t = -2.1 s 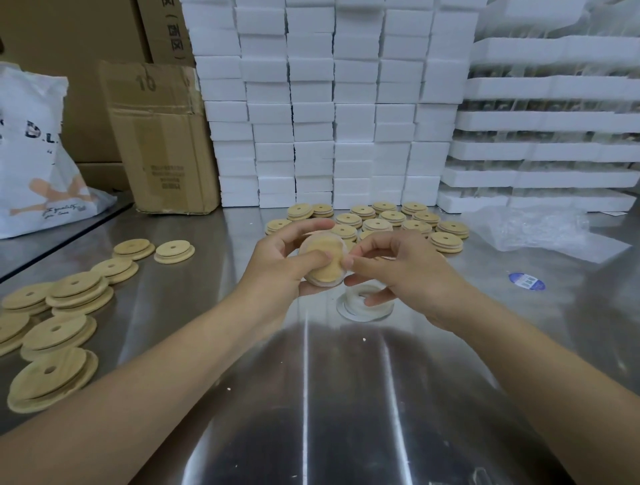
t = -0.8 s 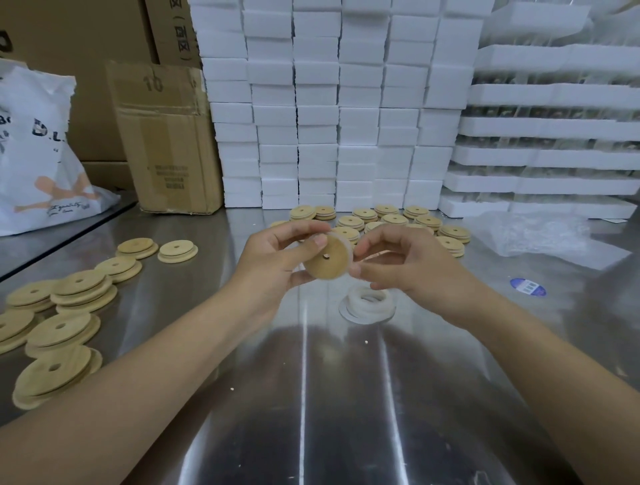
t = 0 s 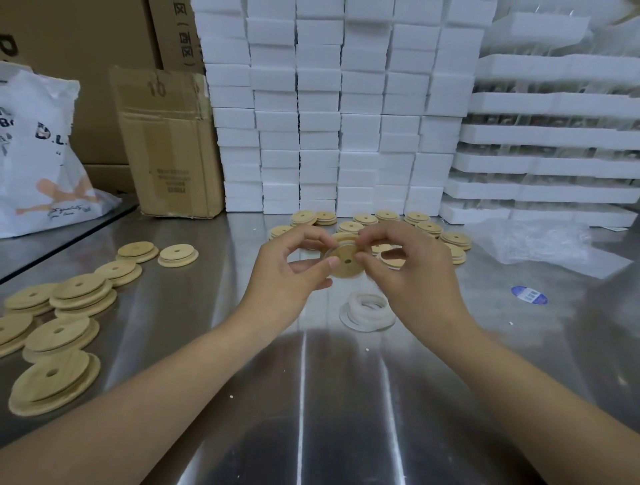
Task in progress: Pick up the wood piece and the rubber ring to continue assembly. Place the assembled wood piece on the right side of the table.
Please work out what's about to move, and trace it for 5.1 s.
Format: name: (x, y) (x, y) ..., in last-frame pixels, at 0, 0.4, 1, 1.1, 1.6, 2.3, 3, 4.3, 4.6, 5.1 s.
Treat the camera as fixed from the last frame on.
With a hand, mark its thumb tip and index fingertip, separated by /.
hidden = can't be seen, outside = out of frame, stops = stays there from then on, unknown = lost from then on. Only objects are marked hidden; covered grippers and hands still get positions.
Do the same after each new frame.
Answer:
round wooden lid: (346, 256) (344, 254) (422, 244) (418, 240) (429, 227) stops
round wooden lid: (178, 255) (178, 255) (178, 255) (178, 255) (178, 255) (238, 266) (312, 263) (354, 284) stops
translucent rubber ring: (346, 254) (346, 252) (421, 248) (417, 243) hidden hidden hidden hidden hidden hidden
translucent rubber ring: hidden hidden hidden hidden hidden (368, 308) (354, 270) (353, 281) (353, 278) (353, 273)
left hand: (336, 260)/(334, 247) (337, 262)/(334, 240) (311, 255)/(320, 251) (308, 259)/(320, 257) (250, 251)/(266, 242) (258, 271)/(253, 256) (305, 243)/(318, 251) (346, 283)/(362, 260) (343, 276)/(356, 254) (341, 270)/(351, 250)
right hand: (361, 256)/(358, 242) (351, 267)/(357, 239) (425, 243)/(440, 242) (416, 257)/(432, 249) (405, 271)/(409, 279) (366, 296)/(374, 297) (357, 260)/(359, 262) (363, 260)/(363, 265) (365, 260)/(362, 264) (370, 257)/(368, 261)

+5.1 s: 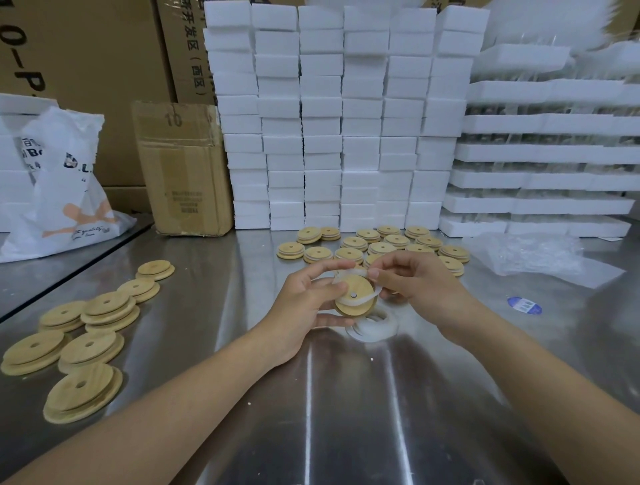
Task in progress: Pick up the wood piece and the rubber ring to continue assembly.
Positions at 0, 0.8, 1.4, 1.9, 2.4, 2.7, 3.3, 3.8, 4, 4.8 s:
round wooden lid: (355, 295) (354, 296) (351, 293) (343, 283) (344, 299) (343, 291) (345, 291) (344, 293) (340, 284) (346, 303)
translucent rubber ring: (357, 287) (355, 291) (351, 289) (343, 278) (343, 296) (341, 288) (343, 286) (343, 289) (340, 280) (347, 300)
left hand: (346, 285)/(355, 266) (348, 287)/(354, 270) (345, 284)/(352, 267) (333, 276)/(339, 260) (353, 288)/(354, 266) (346, 278)/(350, 263) (350, 287)/(349, 256) (346, 282)/(347, 265) (340, 274)/(340, 258) (352, 281)/(361, 267)
right hand: (372, 272)/(371, 276) (368, 275)/(367, 279) (363, 284)/(364, 275) (361, 285)/(372, 275) (361, 290)/(362, 285) (363, 289)/(368, 276) (364, 281)/(368, 272) (367, 287)/(366, 279) (364, 285)/(366, 279) (350, 285)/(355, 282)

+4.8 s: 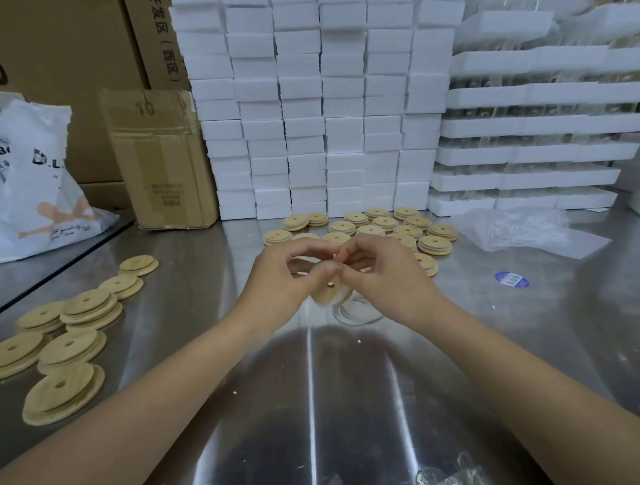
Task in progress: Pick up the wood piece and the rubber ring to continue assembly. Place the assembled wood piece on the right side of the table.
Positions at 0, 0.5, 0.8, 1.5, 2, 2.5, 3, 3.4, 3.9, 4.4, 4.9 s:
round wooden lid: (330, 287) (335, 278) (334, 270) (337, 270) (329, 270) (326, 268) (331, 257) (338, 253) (392, 237) stops
translucent rubber ring: (333, 284) (338, 276) (337, 267) (337, 270) (332, 269) (328, 267) (331, 257) (338, 253) (394, 240) stops
left hand: (336, 264)/(343, 250) (335, 264)/(332, 251) (331, 259)/(328, 245) (328, 263)/(325, 243) (332, 264)/(332, 246) (327, 264)/(327, 241) (323, 270)/(313, 250) (326, 264)/(316, 236) (357, 309)/(360, 296) (346, 303)/(342, 301) (182, 270)/(159, 252)
right hand: (334, 269)/(339, 265) (345, 258)/(349, 262) (351, 257)/(354, 263) (349, 262)/(355, 271) (352, 261)/(355, 268) (350, 262)/(353, 266) (347, 264)/(345, 246) (352, 256)/(351, 242) (399, 256)/(409, 248) (366, 273)/(368, 276) (329, 310)/(332, 294)

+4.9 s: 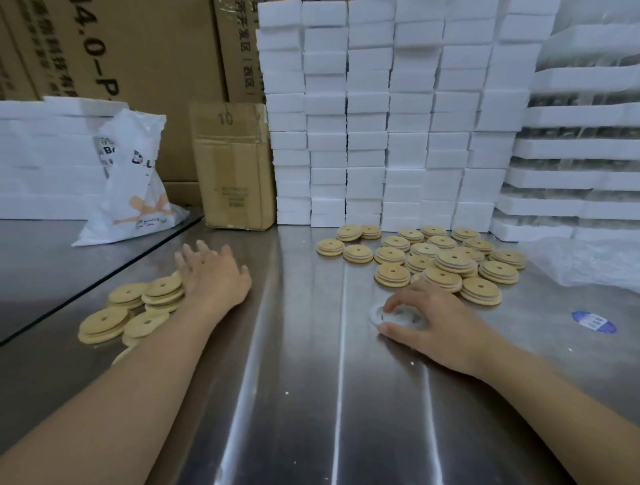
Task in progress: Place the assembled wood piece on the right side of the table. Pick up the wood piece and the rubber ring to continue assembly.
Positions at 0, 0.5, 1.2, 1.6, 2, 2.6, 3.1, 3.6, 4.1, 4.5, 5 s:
round wooden lid: hidden hidden (352, 289) (378, 287) (395, 320) (397, 316) (392, 307) (388, 304) (384, 294) (380, 290) (384, 300)
translucent rubber ring: hidden (392, 312) (394, 301) (393, 308) (393, 317) (394, 312) (390, 304) (390, 301) (382, 290) (378, 286) (382, 293)
left hand: (242, 268)/(223, 249) (267, 276)/(264, 257) (360, 300)/(346, 267) (365, 279)/(374, 270) (388, 301)/(399, 291) (380, 314)/(402, 288) (378, 296)/(390, 278) (378, 293)/(384, 276) (377, 287)/(379, 271) (378, 280)/(376, 259) (384, 291)/(386, 266)
right hand: (381, 326)/(385, 310) (384, 322)/(385, 314) (399, 277)/(399, 287) (385, 290)/(384, 294) (385, 290)/(389, 293) (389, 282)/(397, 293) (400, 286)/(399, 287) (403, 286)/(403, 292) (397, 290)/(403, 284) (398, 289)/(404, 290) (400, 284)/(406, 287)

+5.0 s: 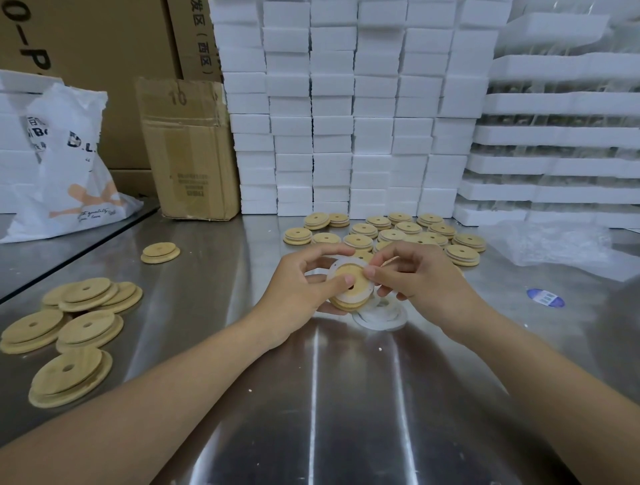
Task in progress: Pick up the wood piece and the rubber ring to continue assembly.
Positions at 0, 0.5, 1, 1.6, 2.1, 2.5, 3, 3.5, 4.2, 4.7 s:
round wooden lid: (350, 286) (351, 285) (346, 272) (343, 263) (342, 258) (338, 255) (346, 251) (361, 235) (359, 237) (360, 247)
translucent rubber ring: (350, 280) (353, 280) (347, 267) (344, 262) (342, 258) (338, 256) (346, 250) (361, 234) (357, 236) (359, 244)
left hand: (352, 277)/(353, 252) (351, 275)/(354, 260) (345, 264)/(346, 248) (340, 256)/(340, 239) (340, 249)/(338, 232) (335, 248)/(333, 231) (342, 240)/(344, 222) (339, 235)/(334, 232) (332, 229)/(341, 239) (334, 234)/(338, 235)
right hand: (368, 270)/(374, 273) (371, 271)/(372, 274) (368, 271)/(369, 280) (352, 279)/(358, 293) (342, 276)/(346, 288) (332, 279)/(341, 292) (352, 259)/(356, 262) (366, 245)/(367, 245) (364, 246)/(361, 247) (364, 258)/(365, 254)

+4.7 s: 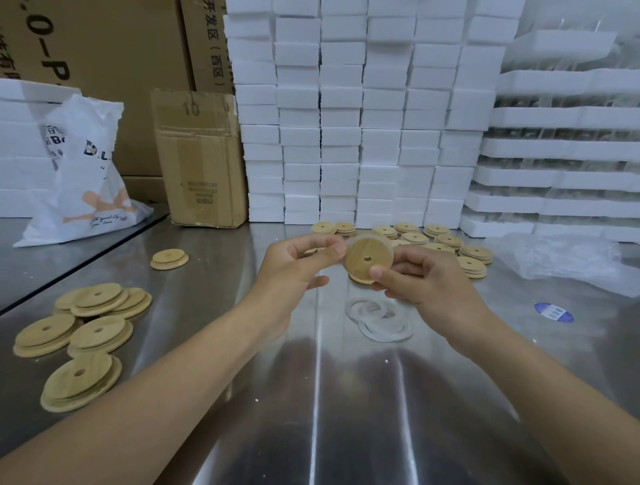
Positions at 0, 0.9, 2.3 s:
left hand: (342, 245)/(346, 246) (347, 258)/(347, 259) (352, 256)/(348, 245)
right hand: (372, 269)/(372, 266) (376, 264)/(379, 260) (364, 267)/(370, 253)

